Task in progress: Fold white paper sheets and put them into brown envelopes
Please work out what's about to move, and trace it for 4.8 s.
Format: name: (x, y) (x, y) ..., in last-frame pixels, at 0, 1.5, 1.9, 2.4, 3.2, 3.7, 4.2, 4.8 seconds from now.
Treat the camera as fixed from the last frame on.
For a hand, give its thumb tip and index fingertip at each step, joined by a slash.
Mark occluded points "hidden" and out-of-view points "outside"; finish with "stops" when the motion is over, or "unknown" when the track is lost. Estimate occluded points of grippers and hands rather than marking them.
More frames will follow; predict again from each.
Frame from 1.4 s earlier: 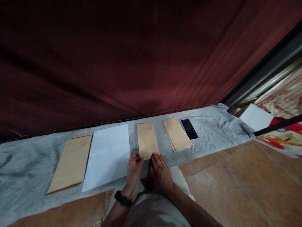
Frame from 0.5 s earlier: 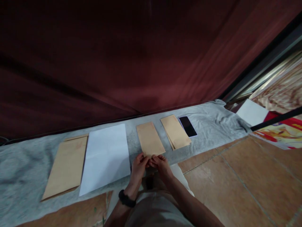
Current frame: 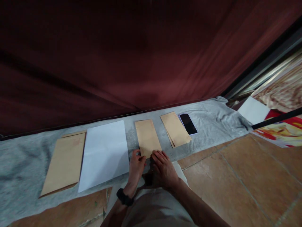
left hand: (146, 156)/(142, 152) (148, 168)/(149, 157) (147, 165)/(148, 157) (165, 151)/(163, 145) (175, 148)/(173, 140) (178, 147)/(177, 145) (178, 146)/(176, 144) unknown
right hand: (156, 165)/(151, 156) (160, 162)/(156, 154) (161, 152)/(160, 150) (191, 139)/(189, 136) (188, 142)/(188, 136) stops

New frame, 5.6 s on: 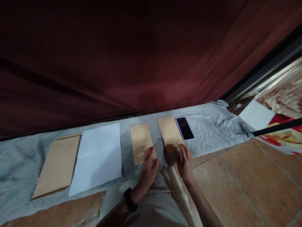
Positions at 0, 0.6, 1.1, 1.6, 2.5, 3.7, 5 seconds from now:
brown envelope: (142, 143) (142, 143) (141, 143) (141, 140) (150, 162) (140, 142) (141, 143)
left hand: (156, 159)/(155, 149) (136, 173)/(136, 161) (137, 163)/(135, 158) (141, 163)/(140, 159) (136, 165)/(138, 162) (134, 163)/(132, 157) (145, 174)/(144, 161)
right hand: (178, 155)/(177, 145) (156, 165)/(152, 155) (153, 156)/(154, 153) (151, 158)/(152, 155) (156, 159)/(155, 160) (143, 163)/(137, 157) (139, 147)/(134, 140)

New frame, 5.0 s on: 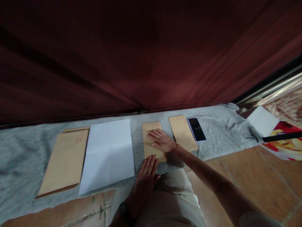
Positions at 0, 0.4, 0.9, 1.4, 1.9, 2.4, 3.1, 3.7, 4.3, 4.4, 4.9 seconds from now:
brown envelope: (154, 142) (154, 141) (152, 140) (149, 146) (154, 145) (154, 143) stops
left hand: (158, 174)/(158, 160) (158, 174)/(159, 161) (155, 163)/(152, 150) (152, 158)/(151, 150) (160, 175)/(160, 175) (157, 175)/(164, 162) (159, 174)/(163, 161) (164, 174)/(163, 161) (162, 175)/(163, 162) stops
right hand: (152, 146)/(147, 137) (162, 134)/(161, 128) (162, 149)/(154, 148) (162, 156)/(158, 153) (167, 156)/(165, 154) (167, 158)/(166, 156) (164, 155)/(160, 148) (159, 136)/(157, 130) (153, 152)/(147, 144) (152, 146)/(147, 138) (156, 143)/(154, 133)

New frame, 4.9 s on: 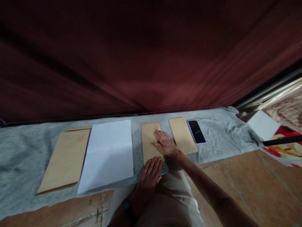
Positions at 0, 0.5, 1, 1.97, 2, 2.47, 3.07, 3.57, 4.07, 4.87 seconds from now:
brown envelope: (152, 143) (152, 142) (153, 143) (152, 141) (152, 141) (156, 134) (174, 124) (184, 132) (182, 135) (181, 135)
left hand: (160, 176)/(163, 163) (160, 176)/(159, 168) (159, 174)/(163, 162) (157, 174)/(163, 162) (157, 174)/(163, 162) (159, 165)/(160, 156) (179, 148)/(170, 145) (184, 150)/(179, 152) (185, 151)/(181, 152) (183, 151)/(180, 152)
right hand: (156, 144)/(154, 134) (147, 167)/(141, 159) (152, 136)/(148, 130) (165, 157)/(165, 156) (165, 157)/(165, 156) (166, 158)/(164, 155) (188, 151)/(187, 141) (200, 148)/(196, 154) (198, 147)/(195, 148) (197, 147)/(194, 146)

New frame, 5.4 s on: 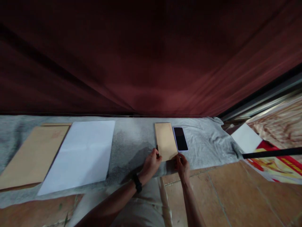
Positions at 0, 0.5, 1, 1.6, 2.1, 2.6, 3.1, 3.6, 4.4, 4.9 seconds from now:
white paper sheet: (84, 153) (84, 153) (84, 153) (84, 154) (82, 155) (114, 156) (136, 157) (136, 156) (134, 153) (133, 151)
left hand: (161, 158)/(160, 157) (159, 159)/(159, 156) (145, 168)/(149, 166) (98, 185)/(91, 169) (86, 181)/(93, 173) (126, 191)/(132, 185) (111, 164)/(117, 158) (108, 162)/(116, 155) (114, 169)/(114, 157) (114, 168)/(118, 160)
right hand: (177, 155)/(176, 154) (178, 155)/(177, 153) (162, 165)/(161, 159) (118, 170)/(114, 166) (118, 170)/(114, 167) (131, 159)/(131, 159) (148, 161)/(148, 159) (146, 159)/(147, 157) (149, 156)/(150, 145) (147, 156)/(148, 146)

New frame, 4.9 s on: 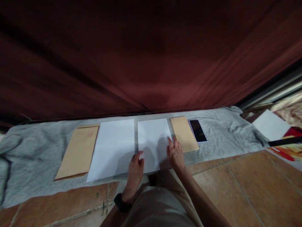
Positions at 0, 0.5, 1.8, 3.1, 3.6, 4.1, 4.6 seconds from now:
left hand: (141, 159)/(143, 152) (155, 149)/(155, 139) (151, 130)/(147, 123) (157, 157)/(156, 146) (157, 170)/(158, 157) (155, 165)/(158, 154) (154, 160)/(155, 150)
right hand: (169, 147)/(168, 138) (161, 149)/(160, 139) (157, 127)/(158, 121) (160, 156)/(158, 146) (162, 168)/(159, 156) (163, 165)/(161, 154) (159, 157)/(157, 147)

